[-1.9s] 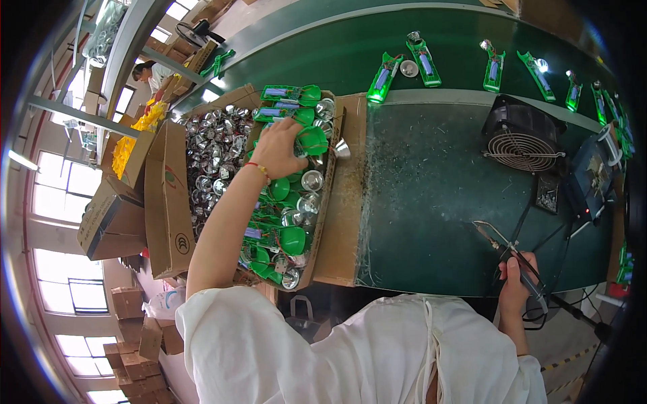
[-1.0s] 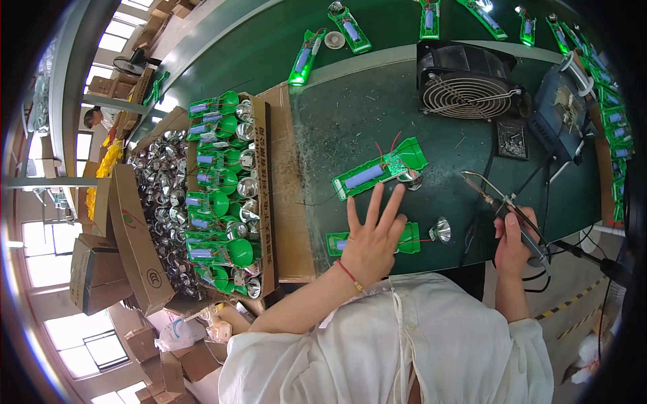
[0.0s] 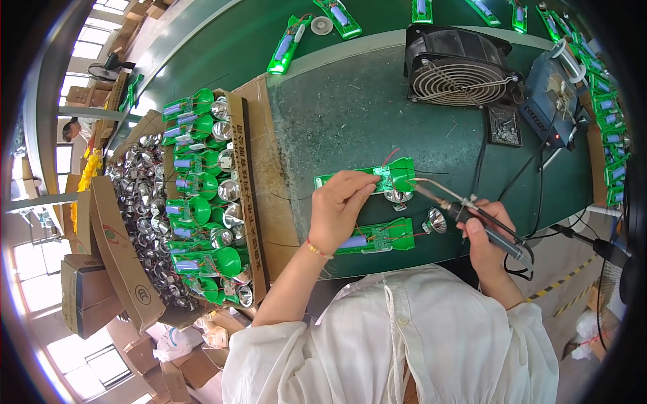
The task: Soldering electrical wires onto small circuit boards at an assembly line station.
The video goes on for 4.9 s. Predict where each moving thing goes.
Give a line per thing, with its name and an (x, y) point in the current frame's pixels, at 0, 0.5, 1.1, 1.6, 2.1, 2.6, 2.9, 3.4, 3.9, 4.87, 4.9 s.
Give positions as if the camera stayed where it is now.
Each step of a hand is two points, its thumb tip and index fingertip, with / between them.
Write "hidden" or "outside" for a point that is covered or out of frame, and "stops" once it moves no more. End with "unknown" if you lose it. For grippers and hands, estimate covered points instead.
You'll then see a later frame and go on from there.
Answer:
soldering iron with solder feeder: (480, 222) (454, 220) (446, 216) (461, 216) (452, 208) (468, 214) (454, 229) (453, 222) (449, 223) (490, 201) (492, 200)
right hand: (469, 217)/(472, 211) (437, 216)/(445, 208) (426, 208)/(433, 203) (446, 209)/(450, 202) (449, 201)/(443, 188) (470, 213)/(463, 199) (439, 227)/(446, 216) (436, 218)/(443, 209) (431, 218)/(438, 211) (479, 193)/(482, 190) (481, 192)/(484, 189)

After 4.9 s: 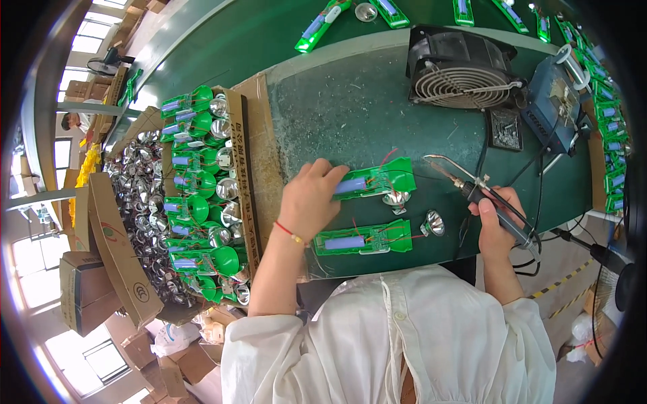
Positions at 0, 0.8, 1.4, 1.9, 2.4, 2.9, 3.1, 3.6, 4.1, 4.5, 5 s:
soldering iron with solder feeder: (492, 206) (498, 211) (491, 250) (459, 261) (451, 251) (455, 251) (452, 250) (462, 250) (529, 221) (513, 235) (469, 254)
green flashlight housing with battery and reflector: (366, 182) (285, 53) stops
green flashlight housing with battery and reflector: (363, 238) (363, 238) (380, 209) stops
left hand: (334, 189)/(343, 158) (341, 143)/(331, 112) (367, 228)/(365, 197) (379, 221)/(380, 216) (377, 220)/(375, 219) stops
right hand: (481, 198)/(485, 194) (491, 204)/(494, 200) (485, 245)/(490, 236) (443, 257)/(450, 248) (436, 247)/(443, 240) (441, 247)/(447, 240) (438, 246)/(444, 240) (450, 247)/(456, 238) (520, 204)/(527, 197) (510, 229)/(514, 219) (460, 254)/(466, 244)

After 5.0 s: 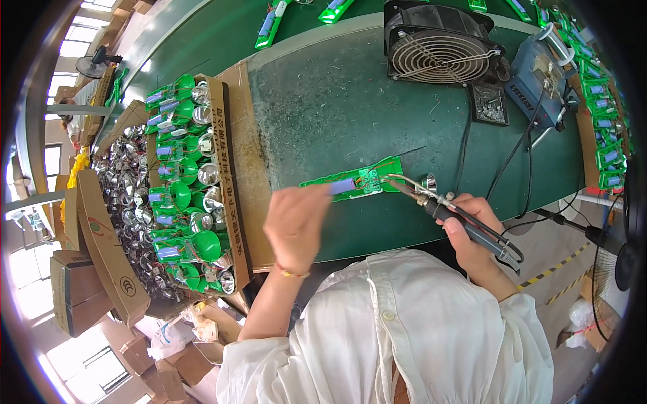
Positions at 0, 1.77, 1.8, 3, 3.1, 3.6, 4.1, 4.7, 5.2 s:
soldering iron with solder feeder: (458, 219) (450, 213) (451, 212) (470, 223) (459, 220) (441, 248) (447, 262) (493, 234) (521, 216)
green flashlight housing with battery and reflector: (354, 182) (354, 182) (354, 182) (246, 40) (253, 32) stops
green flashlight housing with battery and reflector: (186, 249) (186, 249) (186, 249) (186, 249) (186, 249) (201, 247) (191, 242) (257, 206) (381, 176)
green flashlight housing with battery and reflector: hidden hidden hidden hidden hidden (163, 318) (174, 304) (268, 277) (360, 210)
left hand: (319, 194)/(319, 183) (352, 191)/(352, 189) (351, 192)/(352, 188) (193, 65)/(181, 57) (142, 109)/(144, 91) (163, 314)/(158, 301) (166, 305)/(162, 293) (225, 300)/(221, 295) (350, 195)/(346, 187)
right hand: (447, 219)/(454, 210) (435, 211)/(441, 201) (437, 210)/(443, 200) (453, 218)/(456, 212) (443, 217)/(447, 211) (428, 247)/(433, 236) (436, 261)/(440, 250) (482, 229)/(483, 222) (511, 208)/(512, 203)

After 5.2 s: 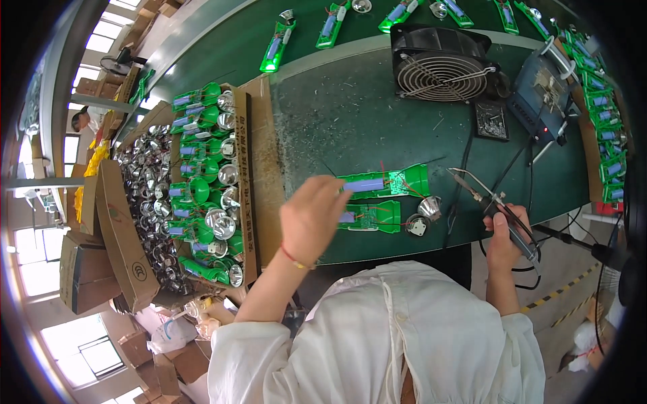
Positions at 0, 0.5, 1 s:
soldering iron with solder feeder: (508, 219) (477, 219) (461, 217)
left hand: (349, 193)/(346, 185) (388, 178)/(391, 172) (386, 181)/(386, 178)
right hand: (497, 211)/(499, 207) (462, 213)/(468, 208) (446, 211)/(452, 205)

